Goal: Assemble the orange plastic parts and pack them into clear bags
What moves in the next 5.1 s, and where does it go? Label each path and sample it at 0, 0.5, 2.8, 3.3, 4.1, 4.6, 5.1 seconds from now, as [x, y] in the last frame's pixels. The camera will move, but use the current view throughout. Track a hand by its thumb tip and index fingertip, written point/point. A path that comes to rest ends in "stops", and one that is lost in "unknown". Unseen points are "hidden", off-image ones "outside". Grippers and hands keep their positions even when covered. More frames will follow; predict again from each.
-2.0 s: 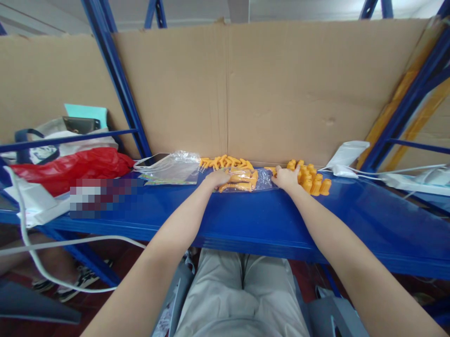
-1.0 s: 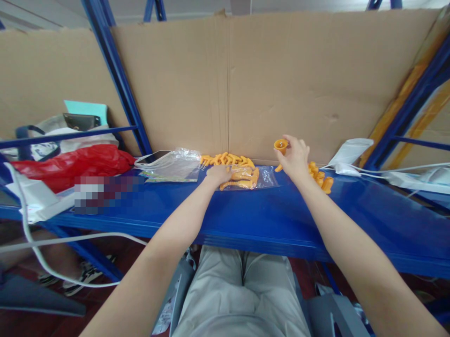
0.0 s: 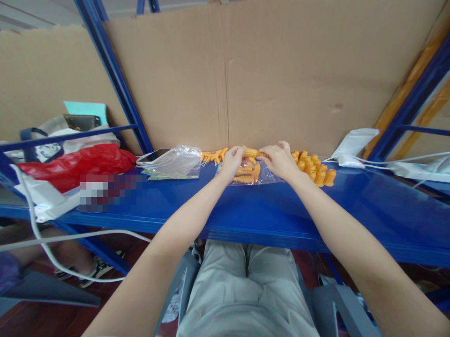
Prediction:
orange plastic part with spout: [252, 154] [285, 168] [252, 171] [249, 171] [250, 170] [252, 171] hidden
left hand: [244, 144]/[248, 149] [257, 172]/[271, 173] unknown
right hand: [259, 155]/[256, 154] [288, 167]/[287, 168] [254, 177]/[253, 175] [253, 177]/[254, 174] [265, 168]/[260, 161] [261, 164]/[264, 159] [255, 168]/[265, 171]

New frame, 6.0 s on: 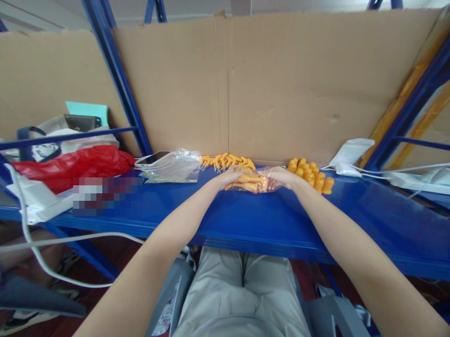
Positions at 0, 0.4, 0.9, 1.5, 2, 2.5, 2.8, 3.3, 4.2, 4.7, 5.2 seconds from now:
right hand: [253, 172]/[262, 181] [253, 172]/[265, 187] [258, 175]/[266, 186] [259, 175]/[270, 179] [266, 172]/[266, 174] [262, 176]/[266, 174] [263, 182]/[266, 183] [265, 185]/[269, 186] [276, 170]/[277, 174] [279, 167]/[277, 170] [277, 164]/[281, 176]

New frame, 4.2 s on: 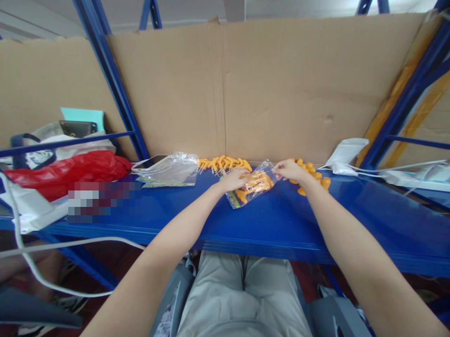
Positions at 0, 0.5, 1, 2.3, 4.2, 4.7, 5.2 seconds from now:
left hand: [247, 178]/[252, 175] [246, 174]/[247, 180] [237, 173]/[239, 178] [240, 172]/[245, 177] unknown
right hand: [273, 172]/[274, 175] [277, 168]/[274, 171] [274, 166]/[279, 178] [269, 177]/[272, 181] [277, 180]/[278, 183] stops

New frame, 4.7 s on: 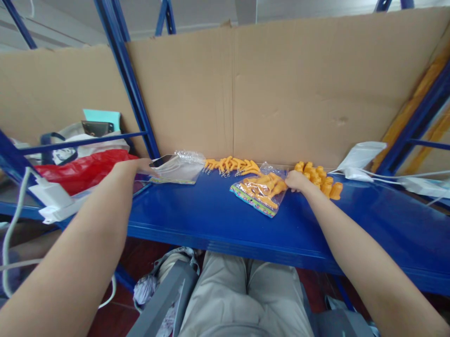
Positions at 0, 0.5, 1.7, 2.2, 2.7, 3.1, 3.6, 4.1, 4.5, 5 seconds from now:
clear plastic bag with colorful header: [262, 190] [262, 189] [261, 189] [260, 190] [260, 181] [259, 187] [257, 195] [256, 199] [258, 196] [260, 194]
dark smartphone with blue edge: [139, 188] hidden [160, 193] [156, 193] stops
right hand: [285, 183]/[286, 185] [286, 184]/[286, 185] [286, 183]/[285, 186] [284, 176]/[281, 177] unknown

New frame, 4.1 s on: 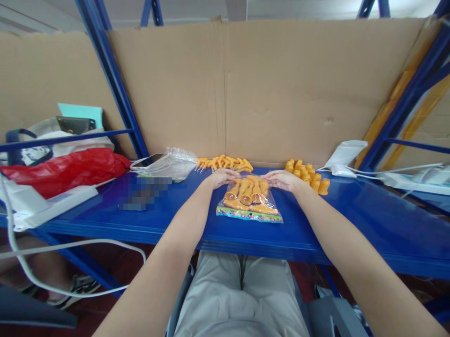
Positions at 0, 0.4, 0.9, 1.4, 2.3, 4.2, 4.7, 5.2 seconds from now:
left hand: [239, 179]/[239, 174] [238, 180]/[237, 177] [233, 178]/[236, 178] [232, 178]/[236, 179] [248, 168]/[249, 161] unknown
right hand: [264, 181]/[263, 176] [267, 181]/[268, 177] [274, 177]/[271, 180] [273, 178]/[269, 181] [262, 174]/[265, 168] [251, 173]/[255, 172] stops

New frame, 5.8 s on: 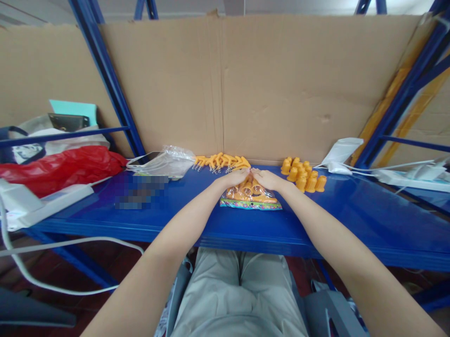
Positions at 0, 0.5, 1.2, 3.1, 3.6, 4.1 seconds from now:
clear plastic bag with colorful header: [250, 192] [251, 193] [248, 196] [383, 188] [381, 188] [378, 187]
crumpled white tissue: [339, 168] [339, 168] [339, 168] [339, 168] [339, 168] [330, 158]
left hand: [249, 168]/[253, 171] [251, 171]/[248, 168] [252, 173]/[253, 175] [233, 168]/[237, 159] [234, 170]/[239, 163] [231, 178]/[233, 172]
right hand: [252, 172]/[245, 169] [249, 174]/[247, 178] [257, 171]/[258, 177] [362, 179]/[388, 177] unknown

